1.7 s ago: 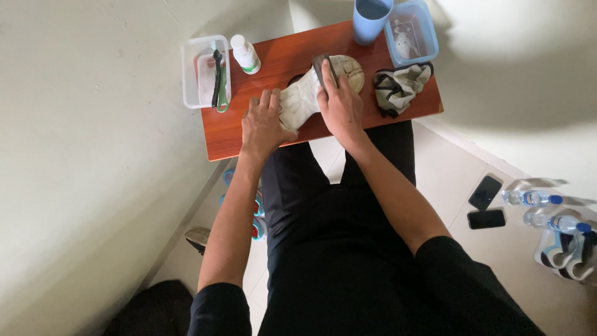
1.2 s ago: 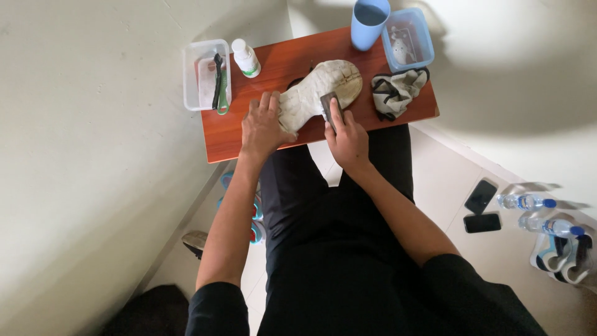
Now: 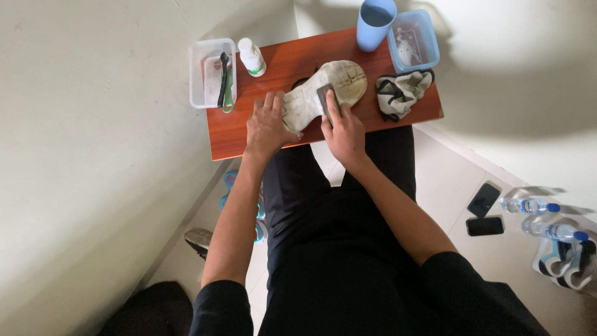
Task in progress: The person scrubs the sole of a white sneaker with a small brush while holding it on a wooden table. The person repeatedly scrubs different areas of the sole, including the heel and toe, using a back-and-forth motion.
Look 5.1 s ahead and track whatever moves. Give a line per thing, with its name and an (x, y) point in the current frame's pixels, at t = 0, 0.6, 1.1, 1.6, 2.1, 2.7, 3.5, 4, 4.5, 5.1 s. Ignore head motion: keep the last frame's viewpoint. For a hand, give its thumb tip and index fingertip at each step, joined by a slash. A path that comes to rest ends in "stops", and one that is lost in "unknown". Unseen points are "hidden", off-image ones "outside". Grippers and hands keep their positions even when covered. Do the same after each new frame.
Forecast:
small dark scrub brush: (328, 102) (324, 89) (317, 70) (317, 93) (321, 112) (318, 118) (306, 103) (310, 122) (303, 106) (296, 100)
right hand: (324, 117)/(327, 89) (321, 106)/(322, 78) (314, 87)/(316, 58) (315, 107)/(316, 81) (319, 126)/(320, 100) (316, 134)/(317, 107) (303, 119)/(305, 91) (307, 137)/(308, 111) (302, 122)/(300, 95) (295, 115)/(290, 89)

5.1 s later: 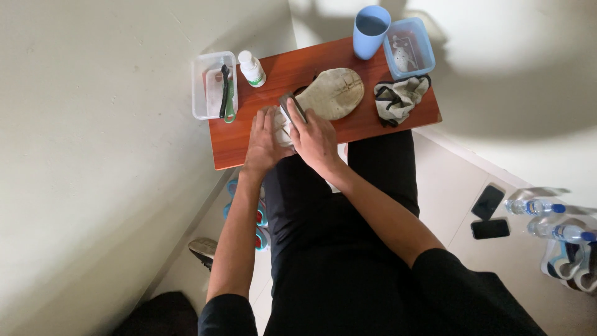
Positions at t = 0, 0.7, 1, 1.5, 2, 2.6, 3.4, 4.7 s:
small dark scrub brush: (293, 110) (301, 123) (298, 121) (310, 133) (318, 90) (324, 88) (294, 117) (332, 105)
right hand: (292, 125)/(286, 99) (303, 137)/(294, 115) (302, 133)/(293, 110) (311, 146)/(304, 124) (317, 105)/(315, 79) (322, 103)/(324, 75) (293, 132)/(290, 108) (327, 119)/(335, 94)

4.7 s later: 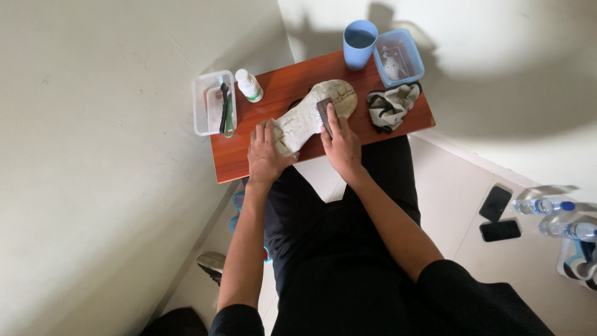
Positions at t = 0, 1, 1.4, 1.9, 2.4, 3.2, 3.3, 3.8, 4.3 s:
small dark scrub brush: (326, 115) (323, 114) (321, 114) (322, 114) (316, 118) (305, 129) (304, 130) (300, 133) (306, 138)
right hand: (323, 129)/(328, 104) (320, 128)/(324, 104) (319, 129)/(322, 104) (320, 129)/(323, 103) (315, 132)/(317, 107) (303, 144)/(305, 117) (302, 144)/(303, 118) (301, 147)/(299, 122) (307, 151)/(303, 128)

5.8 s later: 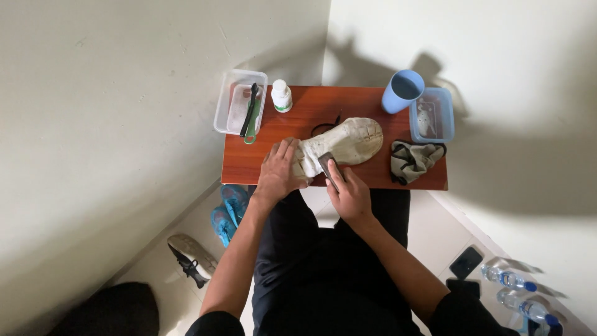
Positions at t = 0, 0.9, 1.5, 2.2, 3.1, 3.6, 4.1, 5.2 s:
small dark scrub brush: (330, 169) (328, 152) (315, 155) (345, 145) (326, 160) (316, 160) (319, 155) (330, 145)
right hand: (327, 181)/(327, 159) (323, 164)/(324, 142) (310, 167)/(313, 143) (340, 159)/(346, 135) (320, 175)/(326, 150) (311, 172)/(316, 149) (316, 167)/(318, 144) (326, 156)/(332, 133)

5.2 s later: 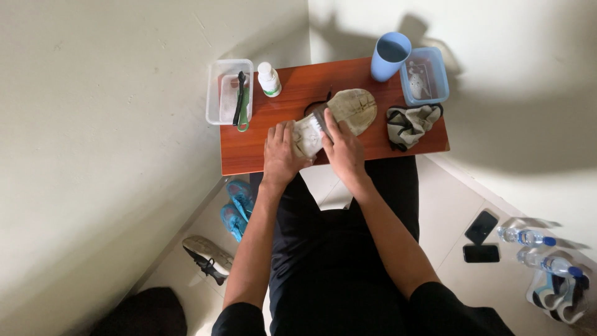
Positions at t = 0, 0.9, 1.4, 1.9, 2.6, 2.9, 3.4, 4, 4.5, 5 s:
small dark scrub brush: (326, 122) (315, 137) (319, 137) (334, 134) (319, 148) (328, 119) (327, 147) (326, 152) (322, 122) (340, 113)
right hand: (323, 135)/(326, 110) (313, 151)/(314, 126) (316, 152)/(319, 126) (329, 147)/(335, 122) (315, 161)/(318, 137) (323, 134)/(329, 109) (322, 159)/(328, 135) (320, 164)/(327, 141) (315, 138)/(322, 112) (334, 126)/(344, 101)

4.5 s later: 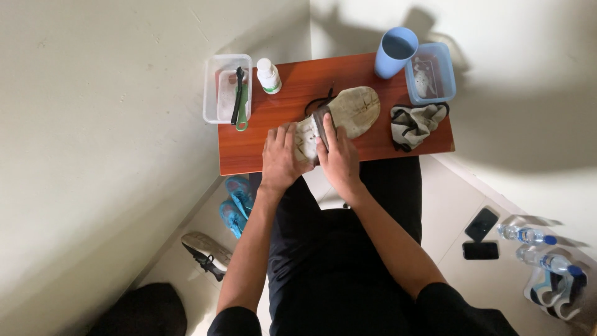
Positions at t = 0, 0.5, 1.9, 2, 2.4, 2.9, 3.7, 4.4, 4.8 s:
small dark scrub brush: (325, 124) (343, 115) (332, 132) (314, 140) (352, 132) (340, 117) (327, 145) (324, 150) (332, 111)
right hand: (317, 140)/(325, 114) (337, 128)/(348, 103) (325, 145)/(335, 120) (311, 154)/(315, 129) (343, 146)/(363, 125) (332, 130)/(342, 106) (318, 159)/(329, 135) (315, 163)/(326, 139) (324, 124)/(335, 100)

